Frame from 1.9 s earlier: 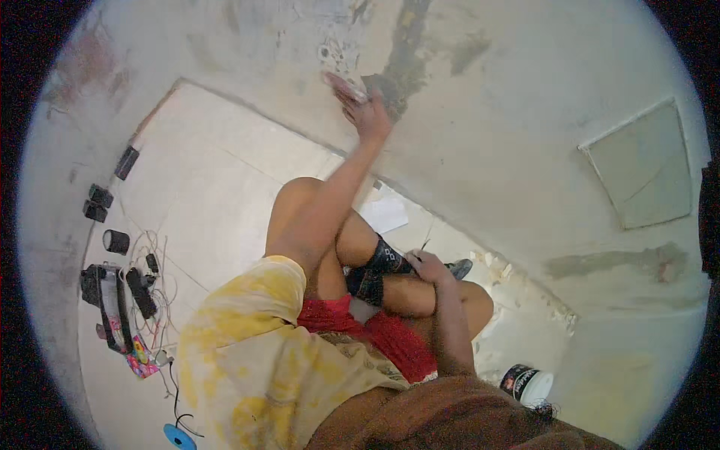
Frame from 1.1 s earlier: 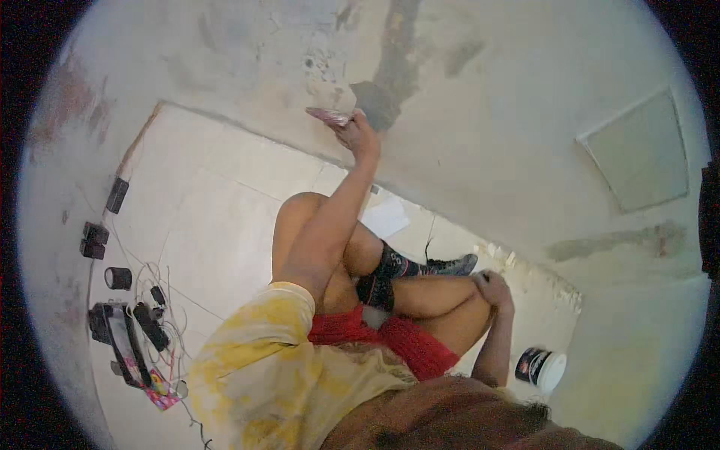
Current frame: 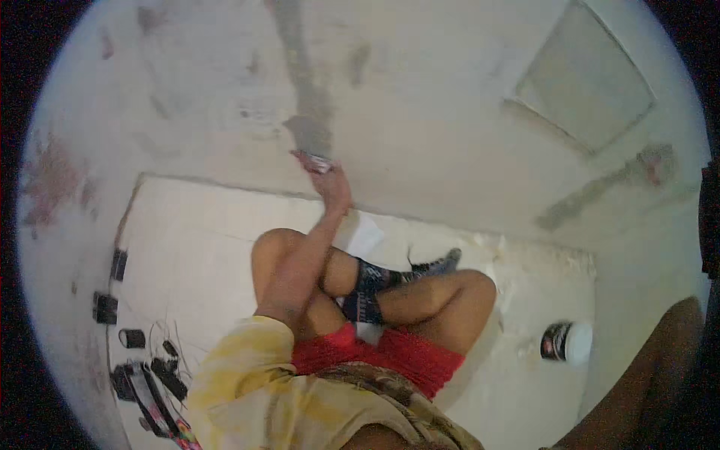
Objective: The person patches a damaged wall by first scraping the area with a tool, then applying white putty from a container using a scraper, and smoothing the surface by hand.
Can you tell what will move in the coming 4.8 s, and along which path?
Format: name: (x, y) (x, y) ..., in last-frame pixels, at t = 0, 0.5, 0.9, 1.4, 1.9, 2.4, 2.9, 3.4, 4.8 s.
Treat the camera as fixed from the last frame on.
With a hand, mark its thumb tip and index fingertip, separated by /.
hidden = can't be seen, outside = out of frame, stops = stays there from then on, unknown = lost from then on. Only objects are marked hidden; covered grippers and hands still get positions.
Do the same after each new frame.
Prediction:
reddish sandpaper piece: (315, 162) (313, 161) (331, 164) (317, 164) (332, 86) (346, 143) (328, 134) (341, 157) (344, 163)
left hand: (335, 163)/(301, 157) (338, 160)/(298, 152) (349, 170)/(309, 155) (339, 167)/(296, 155) (366, 109)/(326, 72) (376, 154)/(338, 127) (362, 144)/(319, 123) (368, 168)/(334, 146) (371, 165)/(338, 156)
right hand: (546, 285)/(547, 280) (544, 294)/(546, 289) (544, 289)/(547, 285) (584, 264)/(582, 248) (428, 246)/(430, 242) (409, 257)/(411, 253) (409, 259)/(411, 256) (407, 277)/(407, 276) (413, 271)/(417, 274)

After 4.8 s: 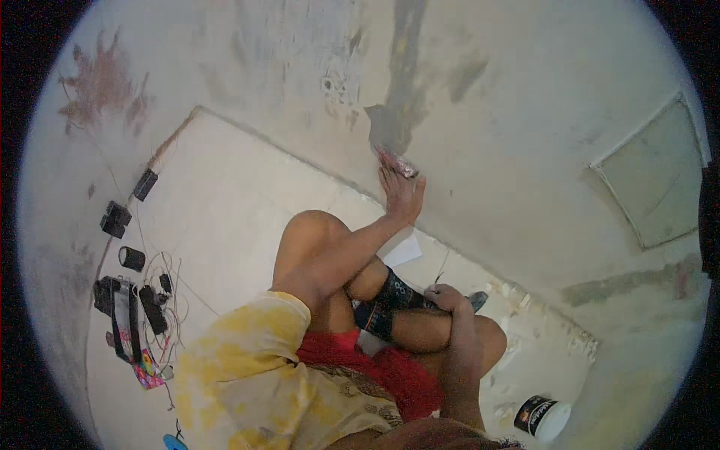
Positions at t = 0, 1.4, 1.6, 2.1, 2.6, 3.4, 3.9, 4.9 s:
reddish sandpaper piece: (398, 165) (363, 122) (378, 143) (379, 141) (366, 122) (392, 155) (383, 140) (363, 113)
left hand: (425, 176)/(394, 156) (395, 129)/(348, 105) (398, 152)/(362, 126) (402, 151)/(370, 123) (392, 128)/(357, 106) (410, 165)/(381, 135) (406, 150)/(375, 122) (394, 121)/(353, 99)

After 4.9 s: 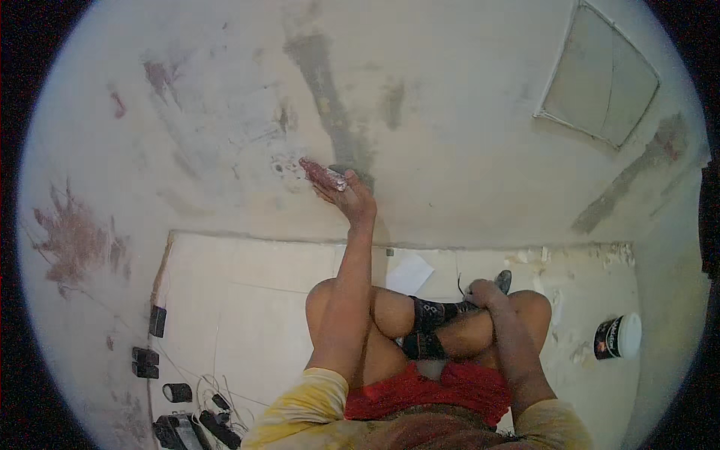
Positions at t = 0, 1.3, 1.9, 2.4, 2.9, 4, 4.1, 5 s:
reddish sandpaper piece: (325, 175) (165, 254) (208, 307) (276, 168) (267, 202) (298, 186) (317, 186) (350, 200)
left hand: (355, 169)/(311, 167) (180, 252)/(185, 235) (215, 310)/(212, 299) (300, 164)/(285, 162) (284, 196)/(278, 191) (315, 186)/(283, 181) (339, 184)/(301, 175) (375, 202)/(338, 188)
right hand: (466, 298)/(473, 294) (413, 316)/(408, 300) (317, 301)/(312, 290) (396, 320)/(393, 293) (334, 288)/(331, 277) (396, 327)/(391, 299) (416, 329)/(407, 304) (438, 313)/(441, 304)

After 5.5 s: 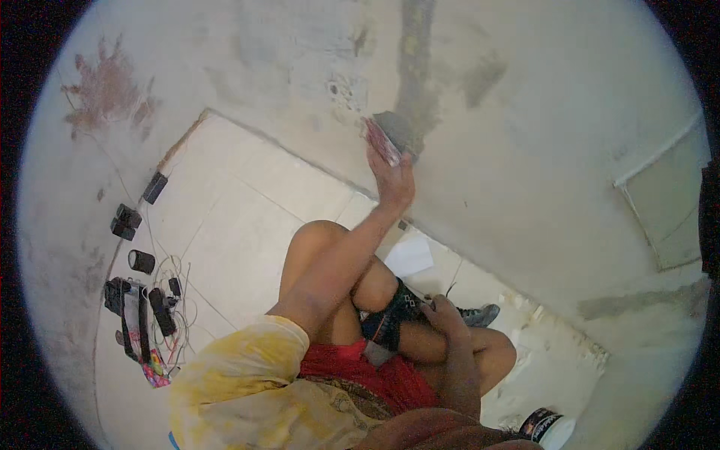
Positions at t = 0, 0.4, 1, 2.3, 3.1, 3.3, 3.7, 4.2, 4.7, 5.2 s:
reddish sandpaper piece: (382, 142) (372, 124) (357, 110) (396, 164) (366, 127) (384, 144) (368, 128) (362, 125) (395, 138) (389, 147)
left hand: (406, 154)/(369, 135) (402, 133)/(363, 114) (388, 124)/(357, 108) (409, 173)/(385, 145) (395, 136)/(357, 120) (406, 152)/(372, 131) (395, 134)/(359, 120) (390, 132)/(354, 116) (420, 144)/(384, 121) (411, 152)/(380, 127)
right hand: (423, 305)/(430, 298) (428, 305)/(434, 296) (470, 303)/(476, 296) (479, 311)/(498, 303) (477, 318)/(496, 310) (479, 316)/(500, 304) (484, 323)/(506, 306) (479, 319)/(500, 300) (494, 319)/(502, 313) (475, 320)/(485, 308)

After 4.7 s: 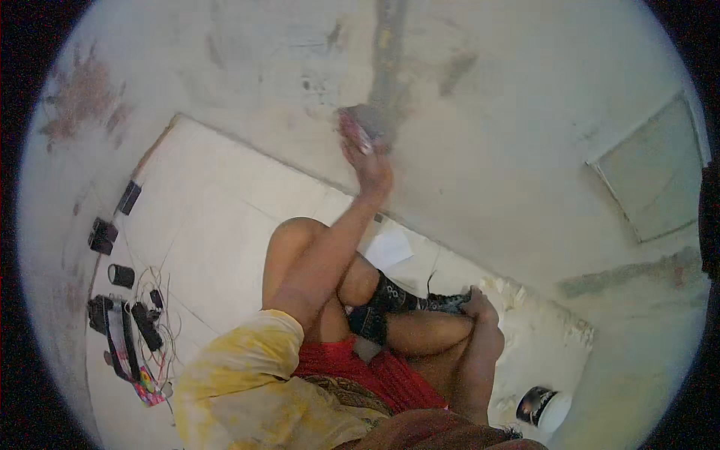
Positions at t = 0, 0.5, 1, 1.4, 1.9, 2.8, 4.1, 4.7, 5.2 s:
reddish sandpaper piece: (357, 132) (351, 141) (354, 147) (366, 161) (358, 165) (350, 170) (322, 162) (375, 155) (382, 152)
left hand: (382, 135)/(346, 116) (374, 145)/(342, 122) (382, 151)/(346, 134) (388, 165)/(352, 145) (377, 162)/(341, 153) (366, 162)/(337, 166) (335, 156)/(308, 156) (397, 167)/(374, 139) (402, 162)/(377, 134)
right hand: (471, 300)/(478, 293) (451, 304)/(460, 291) (453, 309)/(463, 290) (455, 308)/(466, 290) (446, 304)/(459, 288) (333, 387)/(332, 388) (330, 386)/(329, 382) (466, 289)/(468, 284) (452, 288)/(455, 286)

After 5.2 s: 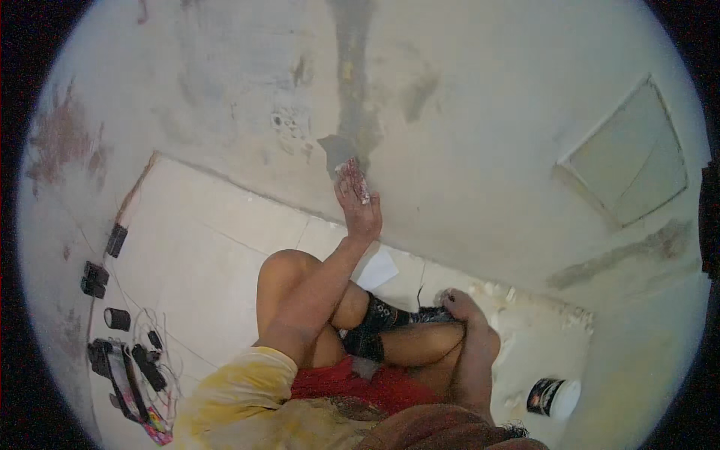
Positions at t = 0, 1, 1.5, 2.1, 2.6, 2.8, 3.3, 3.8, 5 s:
reddish sandpaper piece: (356, 180) (336, 144) (357, 145) (386, 148) (393, 174) (416, 154) (432, 156) (413, 177) (368, 152)
left hand: (376, 187)/(349, 163) (361, 149)/(330, 124) (378, 158)/(352, 129) (408, 174)/(388, 136) (408, 191)/(398, 160) (427, 180)/(419, 141) (436, 184)/(430, 149) (419, 198)/(422, 169) (391, 172)/(371, 134)
right hand: (442, 299)/(445, 297) (431, 303)/(430, 301) (431, 303)/(432, 298) (435, 302)/(439, 301) (434, 302)/(437, 302) (443, 306)/(446, 305) (437, 305)/(442, 304) (432, 302)/(434, 300) (426, 299)/(426, 297)

